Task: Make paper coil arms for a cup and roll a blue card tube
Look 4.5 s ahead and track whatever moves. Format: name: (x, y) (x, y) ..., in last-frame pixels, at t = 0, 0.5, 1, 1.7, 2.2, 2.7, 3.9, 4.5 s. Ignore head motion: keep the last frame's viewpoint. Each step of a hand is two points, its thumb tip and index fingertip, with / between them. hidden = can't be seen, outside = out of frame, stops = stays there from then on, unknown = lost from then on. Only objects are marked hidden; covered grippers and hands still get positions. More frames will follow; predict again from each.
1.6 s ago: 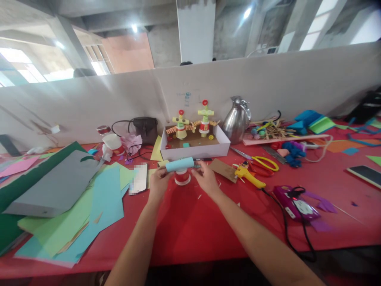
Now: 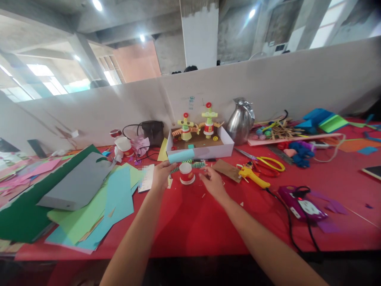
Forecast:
light blue card tube: (181, 156) (185, 167) (193, 190) (194, 202) (196, 213) stops
yellow hot glue gun: (252, 176) (252, 176) (252, 176) (252, 176) (252, 176) (252, 176) (235, 223) (231, 218)
left hand: (179, 164)/(177, 162) (180, 176)/(178, 174) (184, 198)/(182, 197) (185, 206)/(184, 208) (196, 217)/(196, 201) stops
right hand: (200, 174)/(199, 171) (196, 176)/(200, 163) (204, 194)/(204, 195) (205, 202)/(206, 202) (202, 212)/(203, 210) (204, 211)/(202, 207) (231, 236)/(236, 244) (223, 230)/(222, 223)

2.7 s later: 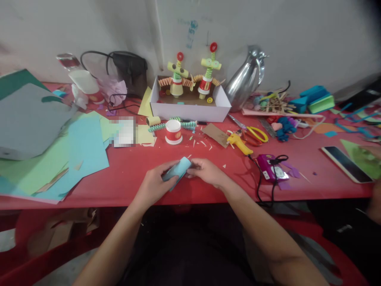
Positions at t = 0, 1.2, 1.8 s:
yellow hot glue gun: (238, 142) (215, 181) (212, 178)
right hand: (186, 171)/(185, 167) (210, 191)/(213, 198) (203, 187)/(202, 181)

